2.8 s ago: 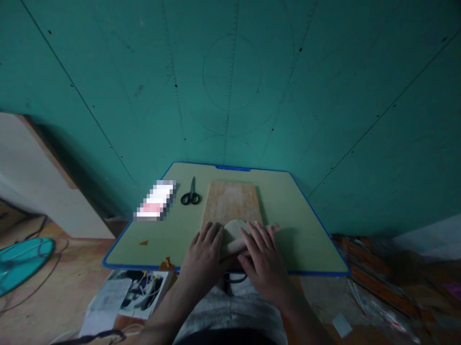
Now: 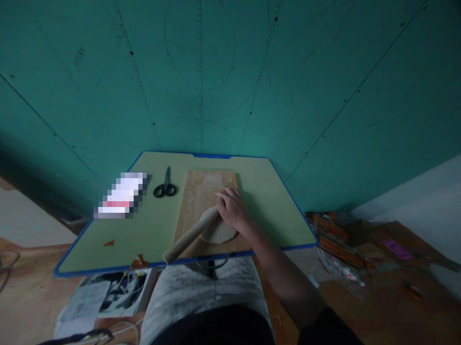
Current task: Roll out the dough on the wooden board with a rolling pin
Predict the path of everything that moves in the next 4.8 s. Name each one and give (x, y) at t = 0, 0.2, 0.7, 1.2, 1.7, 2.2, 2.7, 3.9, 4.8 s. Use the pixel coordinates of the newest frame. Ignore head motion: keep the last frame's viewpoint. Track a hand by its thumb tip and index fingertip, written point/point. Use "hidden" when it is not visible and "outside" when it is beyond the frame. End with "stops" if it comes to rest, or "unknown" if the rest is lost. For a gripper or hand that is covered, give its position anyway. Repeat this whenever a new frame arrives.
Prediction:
wooden rolling pin: (197, 229) (198, 229) (198, 230) (205, 224) (214, 229) (218, 216) (217, 208) (218, 217) (218, 203)
right hand: (219, 197)/(213, 195) (219, 197)/(213, 196) (219, 197)/(213, 196) (224, 202)/(219, 203) (240, 232)/(234, 223) (240, 205)/(236, 199) (240, 196)/(236, 190) (235, 214)/(233, 207) (243, 206)/(252, 189)

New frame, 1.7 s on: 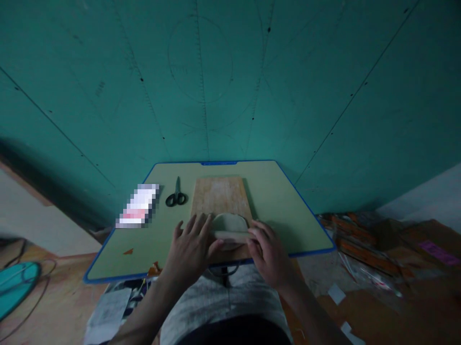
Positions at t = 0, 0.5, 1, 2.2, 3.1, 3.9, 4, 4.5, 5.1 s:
wooden rolling pin: (224, 236) (227, 222) (226, 214) (227, 223) (226, 209) (214, 216) (211, 225) (218, 227) (219, 216)
left hand: (219, 239)/(216, 216) (226, 209)/(220, 199) (223, 195)/(219, 194) (220, 203)/(218, 204) (222, 213)/(221, 207) (201, 226)/(201, 224) (204, 230)/(206, 227) (214, 214)/(212, 212) (212, 197)/(209, 198)
right hand: (250, 238)/(243, 229) (248, 211)/(245, 204) (248, 201)/(244, 195) (244, 220)/(242, 212) (251, 212)/(259, 194) (245, 218)/(242, 202) (244, 218)/(240, 205) (239, 216)/(233, 209) (239, 200)/(235, 194)

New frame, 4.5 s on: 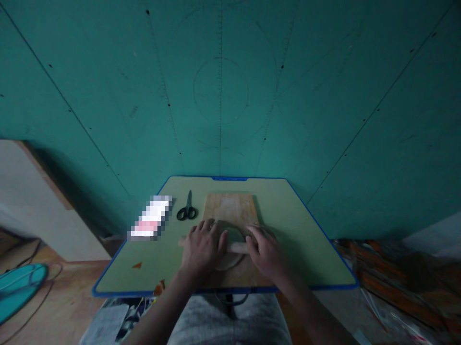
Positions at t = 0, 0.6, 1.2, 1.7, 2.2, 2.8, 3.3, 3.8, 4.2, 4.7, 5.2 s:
wooden rolling pin: (227, 246) (228, 233) (228, 229) (225, 247) (225, 249) (224, 229) (226, 229) (220, 250) (219, 264) (224, 246) (224, 233)
left hand: (223, 231)/(221, 230) (222, 213)/(219, 214) (219, 207)/(217, 205) (214, 233)/(214, 221) (212, 241)/(206, 225) (215, 213)/(210, 206) (216, 212)/(210, 205) (210, 256)/(210, 237) (203, 256)/(208, 251) (211, 234)/(212, 224) (215, 218)/(211, 213)
right hand: (249, 236)/(243, 228) (249, 219)/(245, 211) (250, 213)/(245, 208) (243, 245)/(240, 234) (238, 242)/(240, 229) (240, 211)/(240, 210) (239, 213)/(239, 211) (235, 250)/(236, 231) (237, 257)/(236, 242) (234, 231)/(238, 224) (235, 212)/(236, 212)

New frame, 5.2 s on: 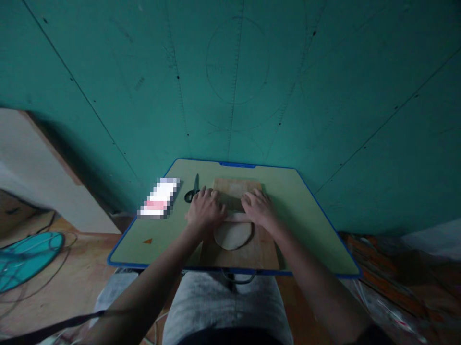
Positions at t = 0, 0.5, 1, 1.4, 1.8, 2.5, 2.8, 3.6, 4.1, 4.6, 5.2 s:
wooden rolling pin: (230, 218) (231, 218) (230, 235) (232, 237) (232, 229) (232, 214) (232, 216) (233, 240) (234, 234) (232, 218) (230, 210)
left hand: (223, 203)/(218, 198) (224, 206)/(218, 204) (207, 228)/(210, 226) (216, 224)/(218, 214) (221, 213)/(217, 211) (219, 192)/(217, 194) (219, 195)/(216, 196) (222, 239)/(219, 225) (226, 226)/(217, 213) (224, 203)/(218, 202) (217, 192)/(215, 194)
right hand: (242, 199)/(243, 198) (245, 203)/(243, 197) (251, 230)/(244, 221) (255, 229)/(249, 221) (250, 216)/(247, 212) (248, 193)/(245, 196) (247, 196)/(246, 196) (251, 237)/(250, 220) (246, 225)/(249, 212) (244, 199)/(244, 202) (246, 190)/(245, 192)

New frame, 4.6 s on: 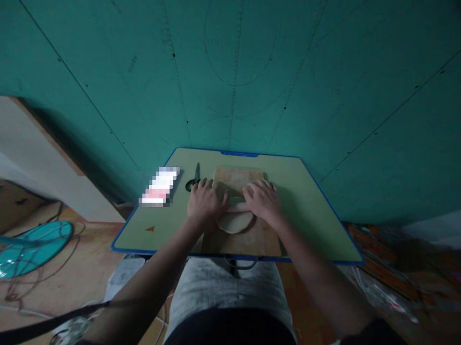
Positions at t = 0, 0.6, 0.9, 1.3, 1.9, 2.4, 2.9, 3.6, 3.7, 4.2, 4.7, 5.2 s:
wooden rolling pin: (233, 207) (232, 199) (232, 203) (233, 211) (232, 227) (234, 221) (233, 207) (233, 197) (232, 196) (233, 204) (233, 219) (235, 229)
left hand: (226, 192)/(219, 192) (218, 181)/(216, 183) (221, 189)/(216, 185) (221, 201)/(216, 189) (217, 229)/(218, 216) (222, 214)/(220, 201) (222, 192)/(218, 191) (220, 176)/(217, 177) (219, 176)/(216, 176) (223, 190)/(216, 187) (219, 213)/(219, 200) (239, 200)/(235, 187)
right hand: (246, 188)/(246, 191) (248, 179)/(247, 181) (248, 188)/(246, 187) (249, 200)/(248, 201) (251, 239)/(251, 217) (247, 221)/(249, 208) (246, 195)/(248, 195) (248, 180)/(247, 181) (248, 178)/(247, 180) (248, 193)/(248, 188) (246, 227)/(246, 208) (246, 257)/(242, 228)

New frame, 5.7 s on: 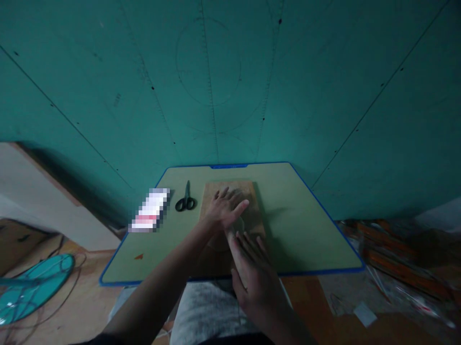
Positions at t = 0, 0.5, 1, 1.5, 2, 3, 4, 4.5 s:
wooden rolling pin: (233, 241) (239, 240) (213, 237) (220, 238) (230, 244) (235, 240) (224, 224) (225, 214)
left hand: (244, 203)/(245, 196) (255, 199)/(252, 197) (212, 211)/(218, 200) (222, 211)/(229, 201) (240, 211)/(244, 209) (221, 236)/(223, 224) (209, 216)/(209, 208) (212, 199)/(208, 194)
right hand: (239, 268)/(231, 232) (240, 268)/(238, 232) (204, 285)/(185, 274) (218, 284)/(204, 251) (227, 281)/(222, 246) (254, 243)/(251, 229) (238, 206)/(238, 205) (236, 190)/(235, 192)

